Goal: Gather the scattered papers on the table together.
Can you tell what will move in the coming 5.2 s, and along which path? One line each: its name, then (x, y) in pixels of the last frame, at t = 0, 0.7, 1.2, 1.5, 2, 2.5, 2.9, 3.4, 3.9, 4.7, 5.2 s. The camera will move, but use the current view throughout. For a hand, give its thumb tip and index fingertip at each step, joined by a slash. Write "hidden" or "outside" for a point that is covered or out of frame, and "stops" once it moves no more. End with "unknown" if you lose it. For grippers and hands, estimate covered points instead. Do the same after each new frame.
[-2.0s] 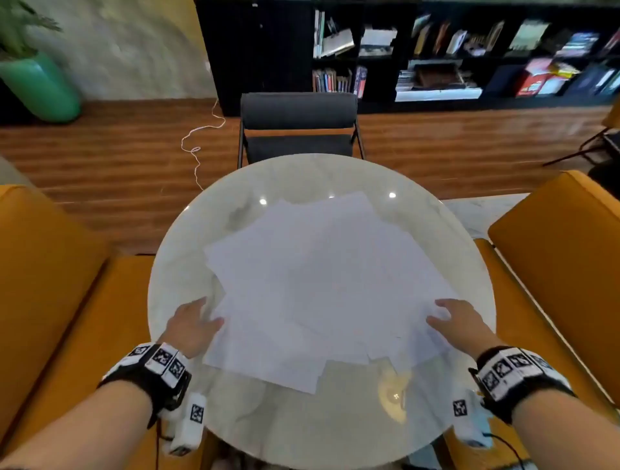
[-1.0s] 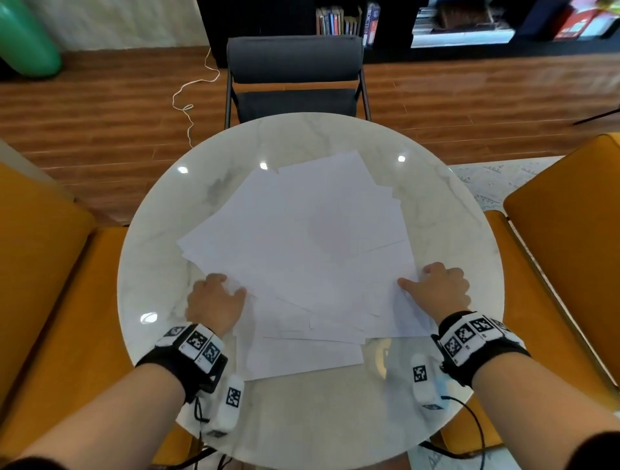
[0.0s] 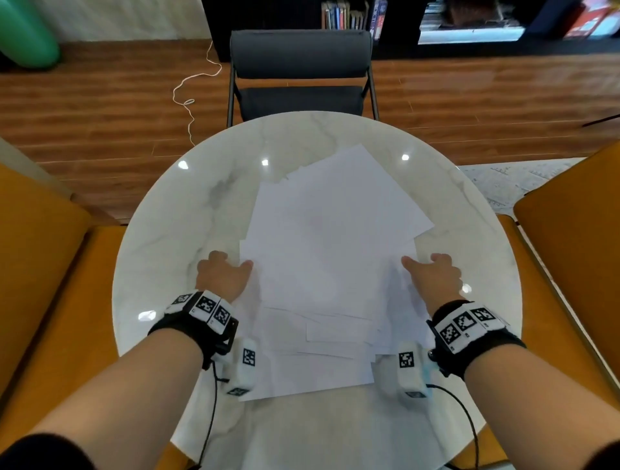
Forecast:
stack of white paper sheets: (325, 266) (326, 269) (323, 270) (325, 272) (314, 270) (315, 267) (323, 273) (325, 278) (315, 287) (305, 281) (311, 290)
left hand: (250, 260)/(222, 257) (261, 278)/(233, 270) (263, 273)/(235, 270) (267, 282)/(243, 278) (272, 297)/(245, 274) (271, 295)/(245, 274) (278, 293)/(245, 276) (285, 288)/(255, 290) (267, 294)/(260, 292) (270, 285)/(265, 296) (277, 282)/(258, 283)
right hand: (403, 259)/(434, 258) (383, 237)/(409, 219) (382, 235)/(410, 209) (383, 217)/(400, 222) (346, 189)/(369, 169) (361, 179)/(367, 170) (392, 246)/(397, 243) (361, 259)/(382, 268) (354, 268)/(386, 269) (344, 271)/(375, 270) (362, 262)/(374, 272)

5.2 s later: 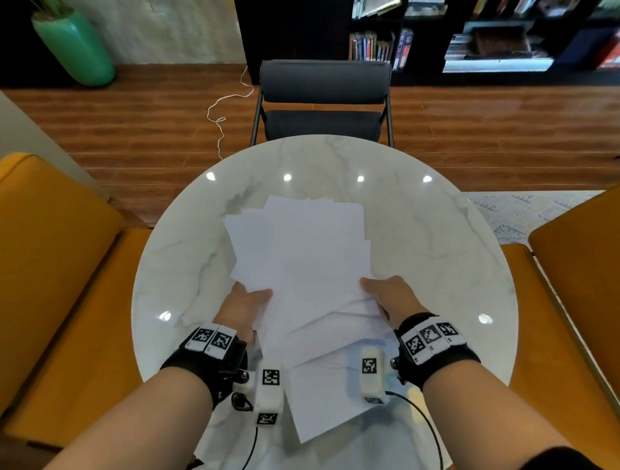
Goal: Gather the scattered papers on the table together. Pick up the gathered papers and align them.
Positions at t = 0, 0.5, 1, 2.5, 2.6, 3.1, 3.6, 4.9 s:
stack of white paper sheets: (310, 300) (322, 306) (322, 247) (328, 189) (326, 199) (326, 218) (325, 234) (316, 227)
left hand: (277, 289)/(260, 289) (275, 293)/(255, 286) (274, 253)/(264, 254) (259, 202)/(255, 182) (263, 205)/(254, 182) (266, 205)/(270, 190) (275, 204)/(259, 182) (266, 194)/(263, 175)
right hand: (359, 278)/(372, 289) (361, 293)/(360, 293) (359, 252)/(362, 243) (370, 211)/(380, 199) (370, 214)/(380, 199) (370, 213)/(378, 198) (369, 214)/(378, 195) (363, 183)/(364, 183)

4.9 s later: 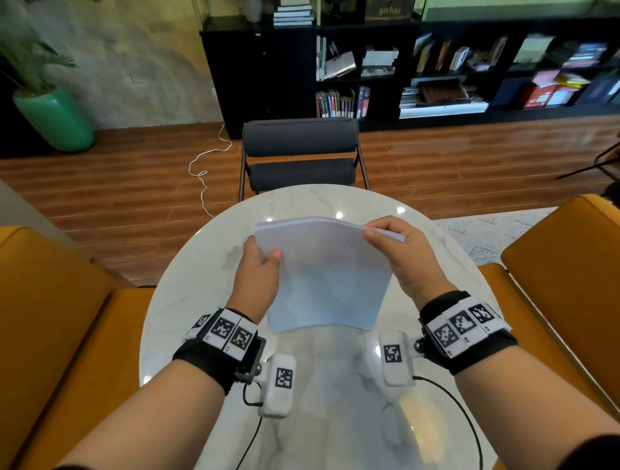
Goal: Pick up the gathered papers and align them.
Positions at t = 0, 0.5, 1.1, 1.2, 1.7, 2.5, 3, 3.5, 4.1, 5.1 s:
stack of white paper sheets: (325, 273) (323, 257) (317, 287) (316, 285) (319, 287) (324, 263) (314, 248) (313, 273) (301, 276) (304, 258)
left hand: (277, 248)/(272, 232) (263, 240)/(217, 207) (255, 280)/(245, 260) (256, 286)/(247, 269) (257, 286)/(252, 270) (261, 246)/(212, 214) (256, 249)/(249, 232) (258, 273)/(252, 249) (240, 245)/(242, 234) (234, 273)/(229, 251)
right hand: (362, 232)/(363, 232) (376, 241)/(374, 230) (364, 284)/(369, 269) (362, 290)/(364, 276) (366, 291)/(370, 279) (360, 262)/(360, 249) (353, 252)/(355, 240) (349, 276)/(351, 267) (352, 267)/(350, 253) (360, 264)/(361, 250)

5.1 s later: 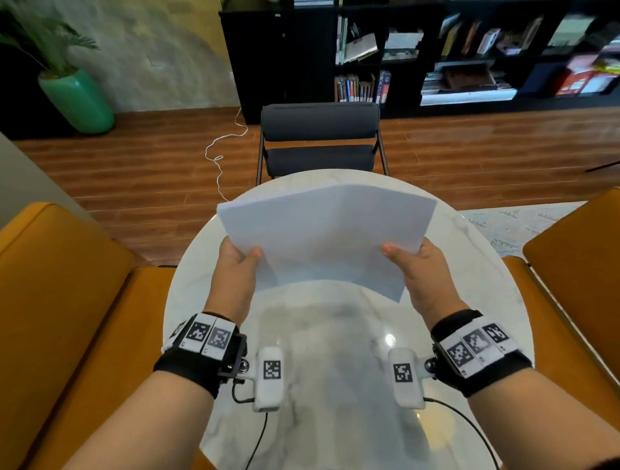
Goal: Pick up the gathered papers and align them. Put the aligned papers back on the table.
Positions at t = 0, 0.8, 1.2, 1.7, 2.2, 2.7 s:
stack of white paper sheets: (327, 238) (321, 263) (321, 277) (339, 273) (347, 279) (343, 271)
left hand: (257, 250)/(253, 229) (245, 252)/(246, 242) (255, 231)/(268, 224) (283, 266)/(267, 241) (290, 268)/(279, 246) (299, 262)/(292, 254)
right hand: (384, 246)/(386, 232) (385, 275)/(407, 239) (361, 266)/(360, 264) (388, 269)/(384, 256) (390, 271)/(403, 240) (377, 261)/(386, 245)

